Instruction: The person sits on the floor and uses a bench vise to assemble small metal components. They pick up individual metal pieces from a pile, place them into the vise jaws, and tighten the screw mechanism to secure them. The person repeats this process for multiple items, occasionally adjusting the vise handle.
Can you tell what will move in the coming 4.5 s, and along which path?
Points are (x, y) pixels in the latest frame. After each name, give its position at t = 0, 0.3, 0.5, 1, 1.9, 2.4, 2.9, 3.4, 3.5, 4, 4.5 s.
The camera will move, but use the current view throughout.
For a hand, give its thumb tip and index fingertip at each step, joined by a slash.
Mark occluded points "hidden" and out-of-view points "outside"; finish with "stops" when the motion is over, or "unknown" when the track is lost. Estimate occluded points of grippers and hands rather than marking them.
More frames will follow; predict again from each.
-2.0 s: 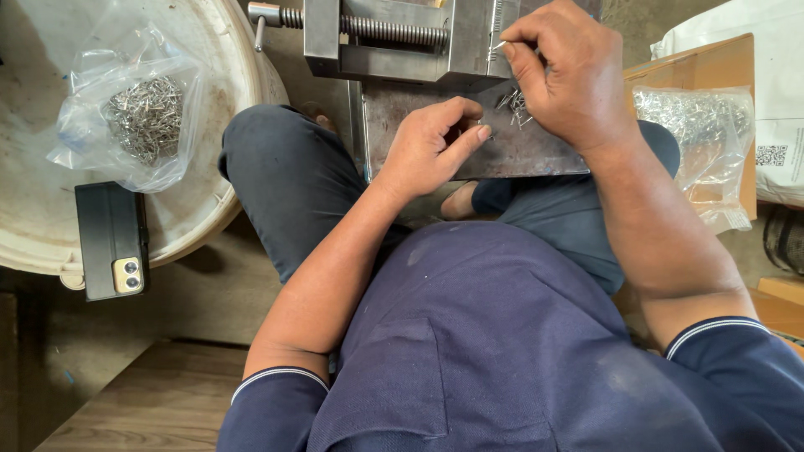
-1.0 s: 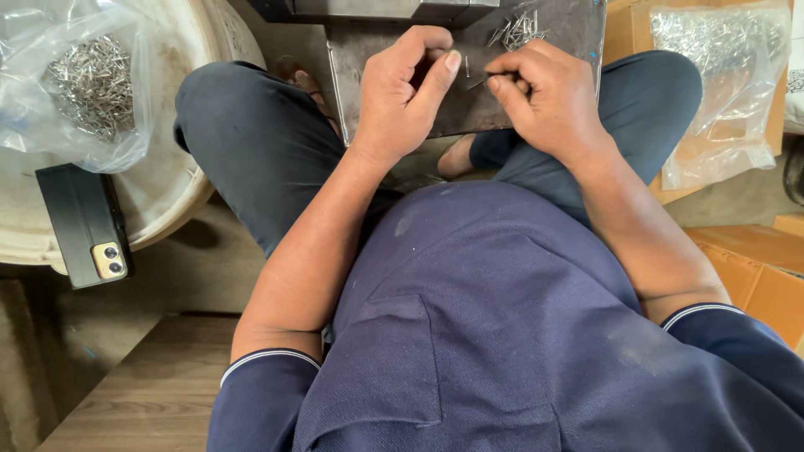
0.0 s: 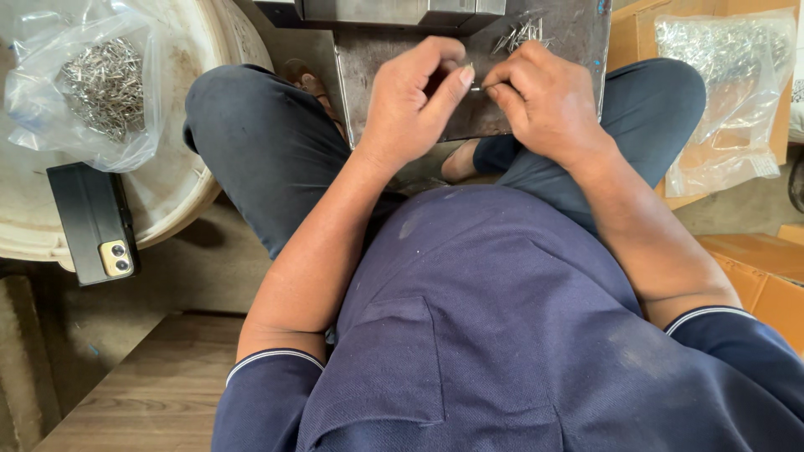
small metal pin: (477, 88) (484, 91) (485, 85) outside outside hidden hidden hidden hidden hidden hidden
small metal pin: hidden hidden hidden hidden hidden (472, 77) (475, 88) (479, 77) (478, 72) outside hidden
left hand: (470, 72)/(464, 60) (483, 94)/(473, 88) (478, 83)/(464, 93) (475, 82)/(466, 80) (479, 84)/(467, 81) (467, 74)/(461, 67) (465, 71)/(462, 57) (471, 77)/(459, 91) (472, 78)/(464, 88) (478, 89)/(468, 78) (478, 88)/(469, 77)
right hand: (496, 89)/(498, 84) (497, 89)/(493, 90) (493, 93)/(492, 83) outside outside (509, 59)/(507, 52) (481, 91)/(486, 85) (485, 83)/(488, 70) (486, 77)/(491, 68) outside outside

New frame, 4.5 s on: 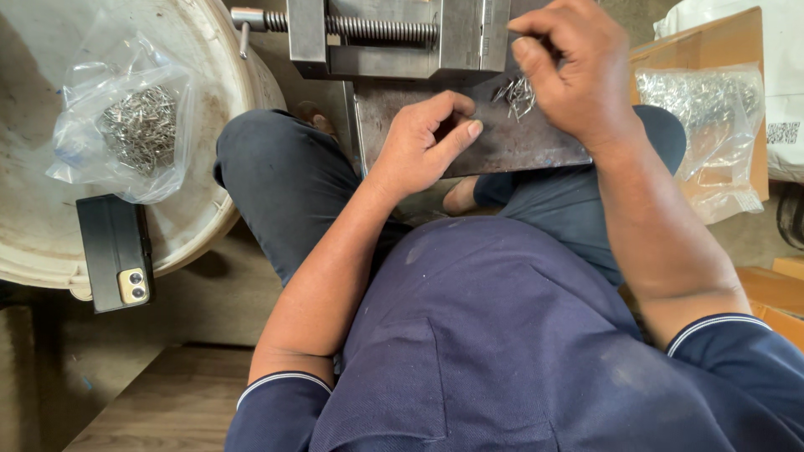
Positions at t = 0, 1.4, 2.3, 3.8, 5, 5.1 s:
left hand: (478, 127)/(470, 117) (474, 127)/(468, 119) (471, 122)/(466, 128) (484, 131)/(477, 109) (470, 149)/(470, 156) (473, 150)/(470, 155)
right hand: (528, 43)/(525, 36) (496, 113)/(496, 110) (484, 126)/(487, 118) (504, 100)/(517, 92) (480, 147)/(480, 135) (483, 148)/(484, 136)

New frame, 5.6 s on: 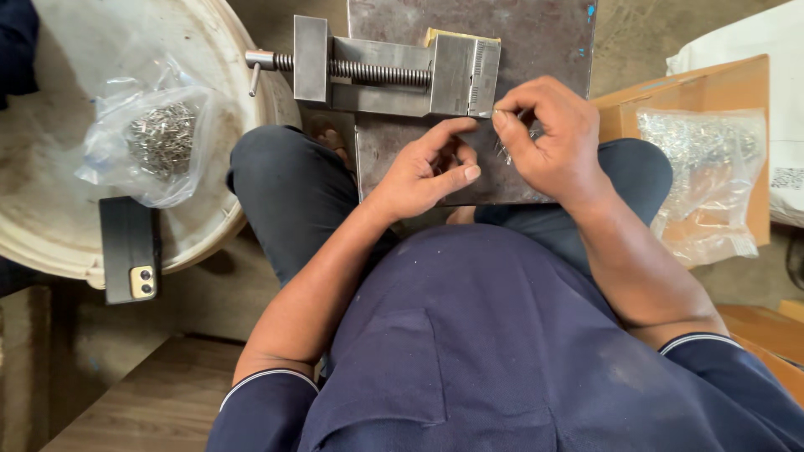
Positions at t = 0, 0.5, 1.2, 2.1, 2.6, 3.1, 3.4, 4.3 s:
small metal pin: (485, 114) (473, 101) hidden hidden hidden hidden hidden hidden
small metal pin: hidden hidden (521, 147) (474, 162) (479, 154) (483, 149) (482, 153) (478, 109)
left hand: (476, 170)/(480, 124) (470, 169)/(473, 126) (467, 167)/(473, 140) (474, 177)/(479, 168) (476, 163)/(469, 164) (467, 162)/(474, 135) (468, 159)/(472, 133) (474, 166)/(468, 112)
right hand: (499, 111)/(506, 109) (483, 102)/(489, 105) (527, 151)/(528, 146) (477, 152)/(487, 150) (485, 158)/(490, 146) (499, 153)/(493, 145) (494, 150)/(491, 153) (490, 107)/(491, 109)

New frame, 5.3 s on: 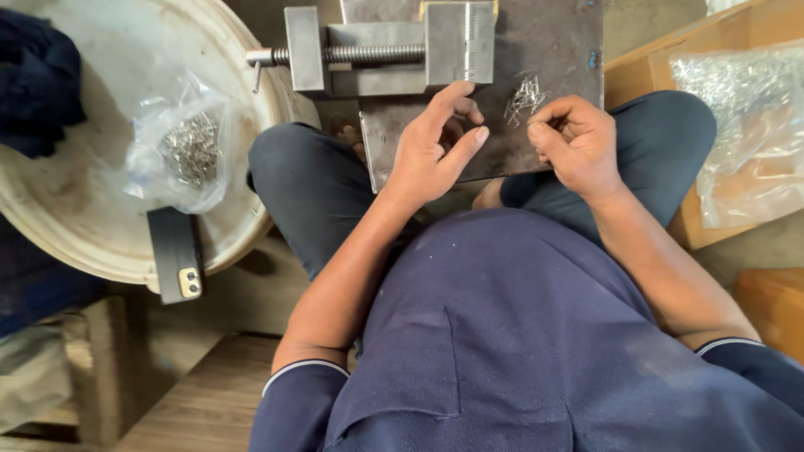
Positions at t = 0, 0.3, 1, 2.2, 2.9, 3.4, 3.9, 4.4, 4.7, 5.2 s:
small metal pin: hidden hidden hidden hidden (513, 127) (476, 134) (474, 86) stops
left hand: (481, 137)/(471, 86) (480, 131)/(469, 88) (477, 125)/(458, 76) (461, 136)/(454, 126) (488, 140)/(487, 114) (471, 142)/(468, 144) (471, 145)/(465, 104) (473, 146)/(469, 108) stops
right hand: (534, 129)/(538, 124) (526, 133)/(528, 130) (524, 132)/(527, 128) (535, 125)/(538, 119) (518, 127)/(517, 133) (483, 135)/(488, 128) (486, 84)/(491, 83) (482, 81)/(492, 83) (488, 81)/(493, 82) (479, 82)/(489, 84)

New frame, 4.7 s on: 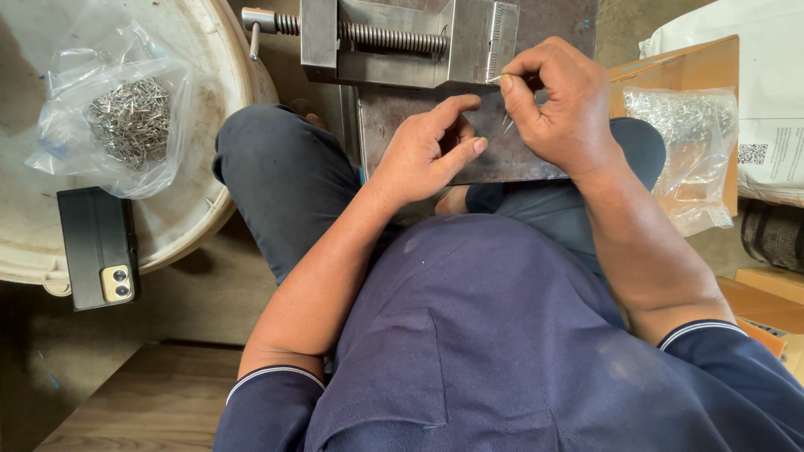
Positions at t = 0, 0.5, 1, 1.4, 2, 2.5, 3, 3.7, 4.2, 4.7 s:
small metal pin: hidden hidden hidden hidden hidden hidden (487, 147) (495, 101) (496, 61) hidden
left hand: (483, 146)/(481, 103) (485, 146)/(482, 105) (484, 148)/(482, 105) (483, 146)/(482, 103) (477, 143)/(474, 118) (479, 155)/(472, 134) (489, 156)/(487, 145) (478, 129)/(477, 109) (482, 136)/(483, 80) (481, 139)/(480, 106)
right hand: (509, 77)/(516, 80) (501, 77)/(511, 81) (503, 71)/(512, 75) (501, 77)/(504, 75) (530, 134)/(531, 129) (518, 131)/(525, 133) (492, 149)/(491, 158) (508, 100)/(514, 94) (506, 62)/(510, 60) (544, 81)/(549, 76)

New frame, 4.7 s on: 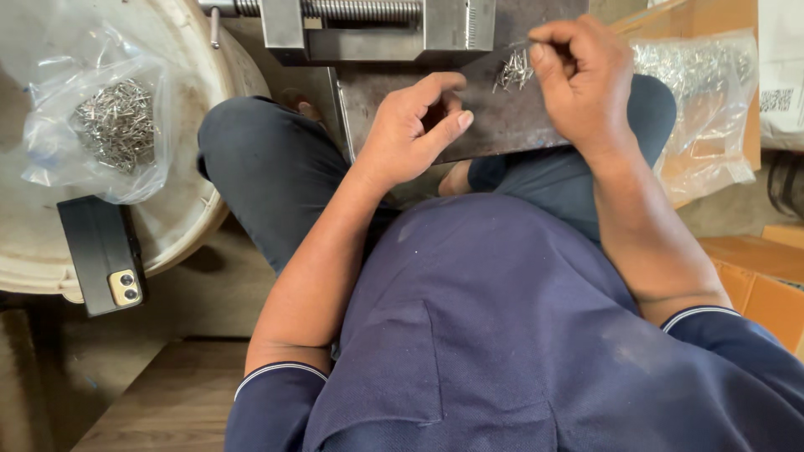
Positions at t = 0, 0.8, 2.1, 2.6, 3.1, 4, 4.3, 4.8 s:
small metal pin: hidden (492, 90) (486, 47) (471, 40) (472, 39) hidden hidden hidden
left hand: (468, 119)/(464, 83) (470, 119)/(464, 96) (472, 120)/(467, 63) (471, 123)/(466, 54) (473, 124)/(468, 52) (473, 124)/(468, 52) (467, 118)/(463, 71) (458, 115)/(448, 96)
right hand: (532, 50)/(537, 43) (495, 85)/(507, 73) (500, 46)/(508, 45) (487, 38)/(492, 37) (488, 37)/(490, 37) (498, 41)/(498, 34) (524, 73)/(527, 68) (542, 85)/(542, 81)

